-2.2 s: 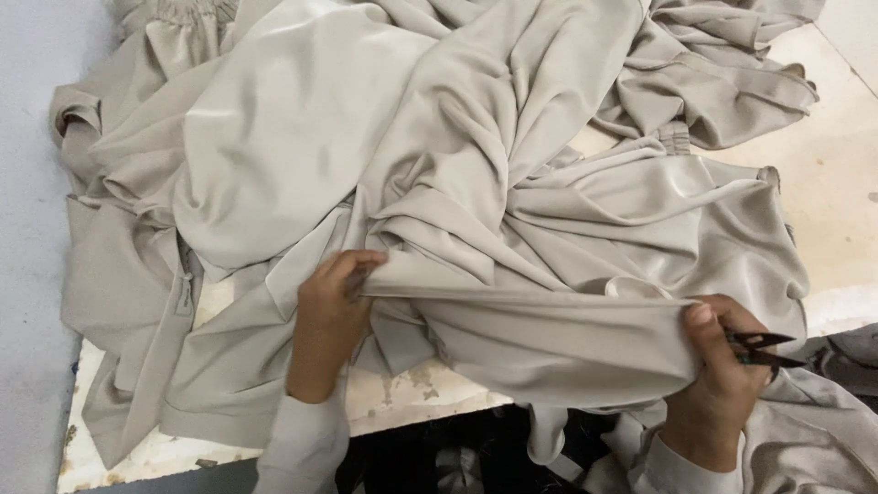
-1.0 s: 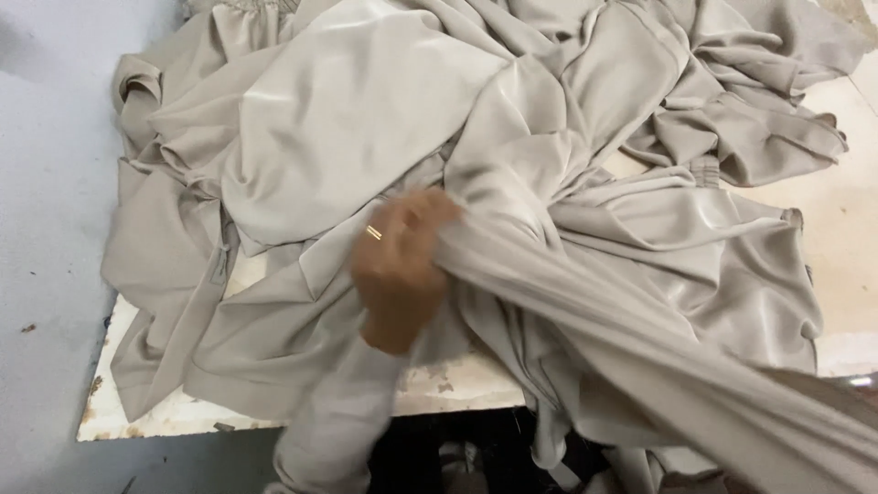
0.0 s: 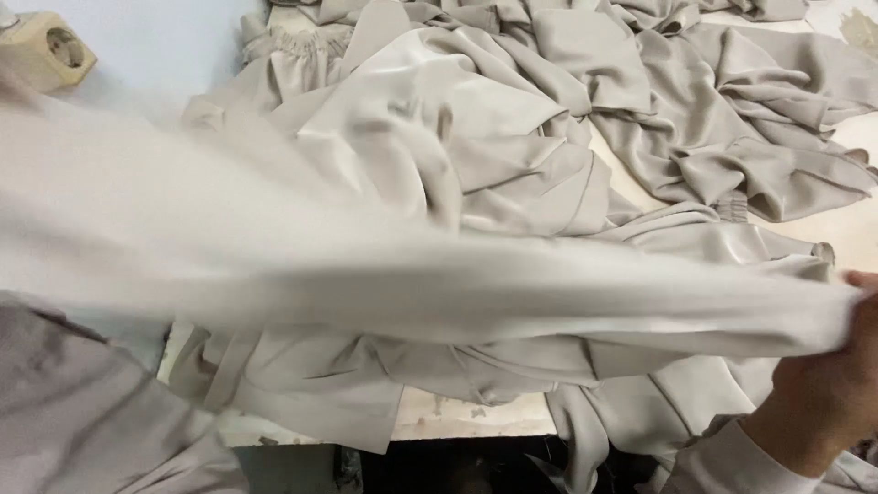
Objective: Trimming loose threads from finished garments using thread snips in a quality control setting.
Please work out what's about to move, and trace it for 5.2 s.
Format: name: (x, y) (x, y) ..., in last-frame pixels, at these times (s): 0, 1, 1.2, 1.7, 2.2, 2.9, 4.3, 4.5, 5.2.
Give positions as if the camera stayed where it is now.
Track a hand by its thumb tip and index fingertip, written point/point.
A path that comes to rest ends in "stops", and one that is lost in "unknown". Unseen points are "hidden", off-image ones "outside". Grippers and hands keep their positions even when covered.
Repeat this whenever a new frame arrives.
beige satin trousers with elastic waistband: (466, 281) (504, 275) (495, 282) (485, 304) (475, 312) (495, 350) (511, 305) (533, 331) (538, 325)
black and teal thread snips: hidden (735, 309) (712, 305) (748, 344) (592, 362) (798, 399) (699, 402) (748, 426) (707, 401)
left hand: (93, 127)/(118, 164) (460, 239)/(457, 244) (442, 247)/(438, 250) (416, 275)/(407, 283) (479, 359)/(494, 342) (378, 342)/(382, 341) (555, 370)/(558, 346) (519, 353)/(517, 342) (547, 384)/(532, 368)
right hand: (846, 279)/(831, 287) (675, 282)/(687, 316) (658, 283)/(668, 312) (686, 313)/(703, 344) (536, 353)/(530, 346) (716, 355)/(724, 369) (634, 373)/(631, 376) (684, 388)/(678, 394) (641, 383)/(641, 383)

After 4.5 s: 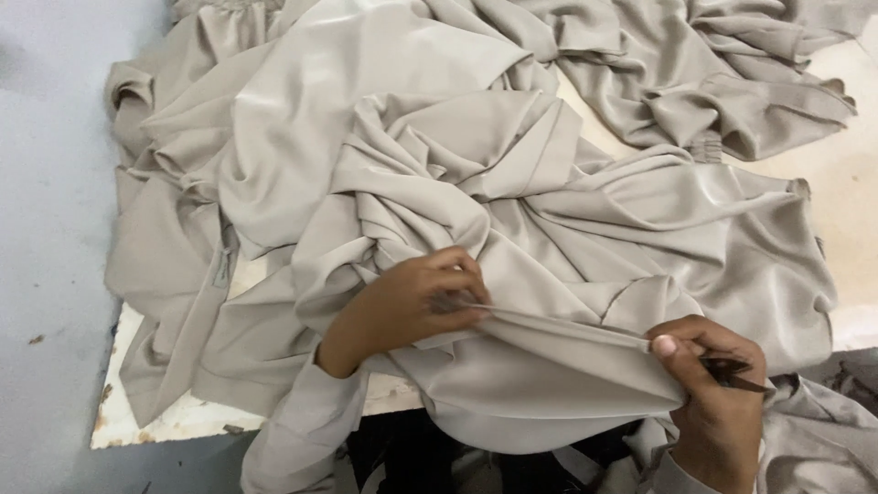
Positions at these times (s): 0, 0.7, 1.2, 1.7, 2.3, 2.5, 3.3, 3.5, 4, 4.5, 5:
beige satin trousers with elastic waistband: (501, 295) (504, 287) (511, 293) (490, 301) (443, 337) (425, 341) (507, 309) (555, 333) (606, 347) (546, 338) (547, 335)
black and teal thread snips: (727, 373) (685, 352) (809, 329) (628, 331) (548, 319) (471, 358) (652, 262) (744, 293) (874, 334) (656, 321) (577, 339)
left hand: (486, 319)/(484, 307) (514, 349)/(499, 333) (345, 316)/(344, 318) (462, 365)/(457, 352) (361, 425)/(373, 396) (373, 348)/(383, 315) (497, 277)/(476, 255) (509, 321)/(533, 287) (518, 315)/(514, 311) (527, 309)/(501, 307) (537, 324)/(507, 319)
right hand: (661, 341)/(655, 347) (617, 339)/(617, 339) (749, 288)/(750, 301) (563, 324)/(561, 322) (509, 326)/(517, 265) (461, 368)/(451, 325) (606, 263)/(618, 246) (692, 284)/(686, 271) (833, 322)/(822, 331) (624, 324)/(644, 297) (575, 338)/(580, 328)

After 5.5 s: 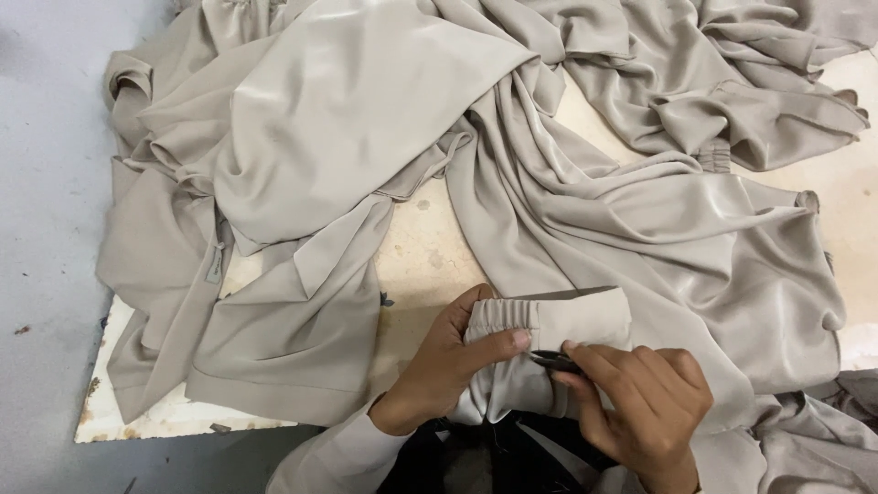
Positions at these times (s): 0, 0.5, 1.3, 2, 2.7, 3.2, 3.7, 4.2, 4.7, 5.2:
beige satin trousers with elastic waistband: (538, 350) (548, 366) (543, 374) (534, 359) (497, 297) (408, 293) (528, 306) (531, 307) (526, 313) (501, 298)
black and teal thread snips: (560, 362) (584, 342) (587, 356) (590, 368) (623, 337) (648, 262) (636, 301) (597, 300) (588, 307) (605, 336)
left hand: (526, 335)/(501, 330) (537, 360)/(495, 351) (532, 476)/(537, 484) (523, 330)/(536, 339) (441, 226)/(456, 250) (435, 169)/(447, 167) (552, 263)/(577, 267) (557, 263)/(564, 279) (551, 263)/(572, 267) (545, 265)/(540, 198)
right hand: (563, 363)/(572, 346) (585, 339)/(589, 328) (583, 350)/(587, 355) (573, 370)/(583, 349) (563, 339)/(593, 286) (615, 260)/(633, 231) (610, 293)/(636, 272) (592, 295)/(605, 283) (588, 310)/(600, 301) (558, 336)/(593, 301)

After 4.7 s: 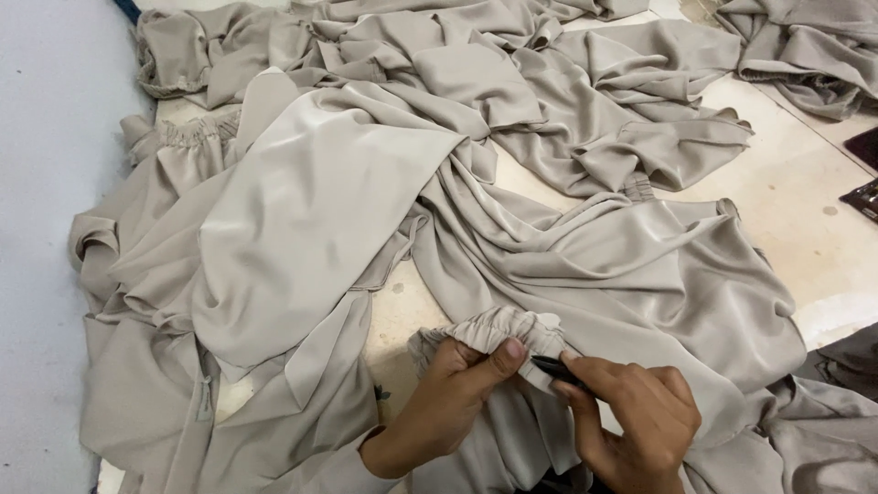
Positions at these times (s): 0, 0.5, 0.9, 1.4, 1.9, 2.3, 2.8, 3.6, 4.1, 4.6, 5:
beige satin trousers with elastic waistband: (510, 391) (485, 381) (483, 375) (484, 373) (477, 372) (481, 381) (489, 386) (485, 386) (489, 388) (495, 388) (489, 411)
black and teal thread snips: (562, 372) (589, 390) (568, 367) (566, 406) (546, 395) (570, 440) (581, 368) (540, 353) (572, 372) (584, 365) (558, 324)
left hand: (520, 340)/(540, 338) (515, 342)/(497, 279) (498, 315)/(483, 276) (511, 335)/(490, 300) (524, 343)/(520, 332) (529, 350)/(525, 335) (504, 333)/(494, 312) (513, 340)/(510, 327) (528, 362)/(516, 347) (528, 362)/(518, 319) (495, 361)/(472, 314)
right hand: (564, 375)/(571, 364) (548, 399)/(569, 359) (562, 364)/(572, 352) (553, 362)/(554, 357) (537, 370)/(555, 357) (529, 406)/(534, 418) (570, 363)/(583, 353) (568, 368)/(557, 355) (567, 372)/(574, 362) (572, 364)/(581, 348) (515, 344)/(517, 309)

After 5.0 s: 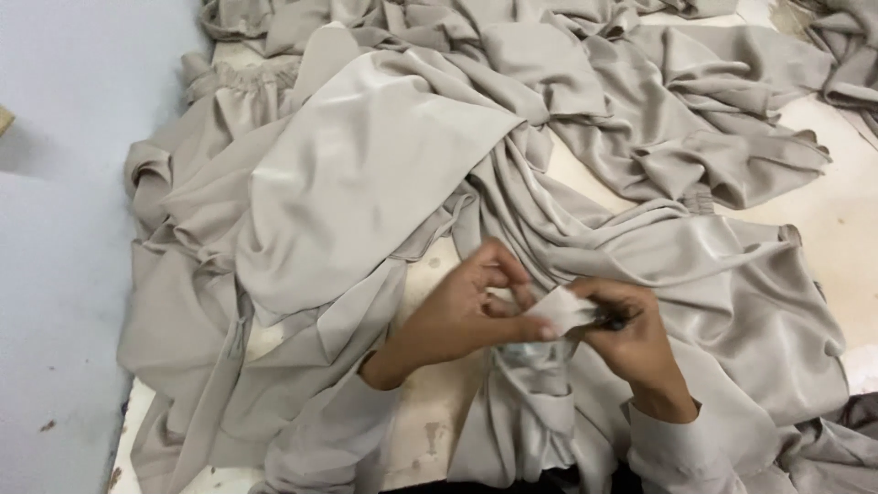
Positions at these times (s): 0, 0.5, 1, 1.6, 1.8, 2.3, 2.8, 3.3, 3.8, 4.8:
beige satin trousers with elastic waistband: (528, 391) (578, 348) (516, 372) (516, 377) (516, 379) (505, 375) (508, 353) (511, 262) (487, 313) (473, 342)
black and teal thread snips: (608, 318) (731, 303) (643, 351) (576, 336) (569, 335) (556, 335) (608, 297) (726, 181) (619, 306) (529, 311)
left hand: (554, 342)/(530, 292) (526, 278)/(532, 294) (531, 302)/(524, 271) (542, 313)/(550, 282) (541, 313)/(556, 264) (532, 309)/(550, 249) (510, 340)/(508, 287) (414, 219)/(435, 223) (483, 247)/(466, 284) (502, 257)/(489, 281)
right hand: (558, 331)/(566, 297) (665, 276)/(685, 277) (622, 352)/(645, 326) (579, 335)/(586, 326) (578, 337)/(586, 325) (569, 337)/(575, 324) (562, 295)/(565, 294) (683, 154)/(688, 169) (552, 300)/(569, 240) (526, 310)/(537, 294)

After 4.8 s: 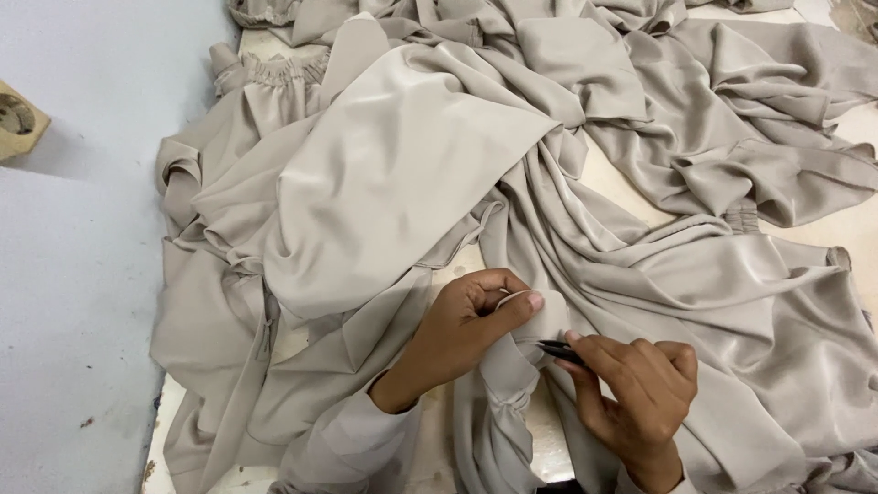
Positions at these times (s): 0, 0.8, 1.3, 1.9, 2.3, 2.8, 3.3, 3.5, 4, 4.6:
beige satin trousers with elastic waistband: (508, 384) (605, 371) (544, 369) (516, 393) (516, 395) (516, 402) (528, 431) (541, 437) (546, 438) (537, 442)
black and teal thread snips: (565, 353) (798, 236) (696, 312) (582, 355) (593, 356) (599, 354) (604, 445) (642, 396) (614, 386) (585, 422)
left hand: (540, 297)/(525, 320) (563, 370)/(577, 353) (515, 300)/(529, 316) (533, 335)/(505, 358) (532, 341)/(505, 362) (540, 367)/(533, 377) (534, 378)/(513, 398) (522, 402)/(507, 409) (526, 407)/(512, 422) (531, 412)/(519, 408)
right hand: (563, 351)/(574, 335) (763, 223)/(736, 192) (661, 310)/(682, 280) (568, 360)/(566, 339) (580, 353)/(578, 343) (578, 352)/(583, 339) (573, 421)/(578, 387) (608, 409)/(622, 379) (589, 391)/(592, 384) (592, 421)/(604, 396)

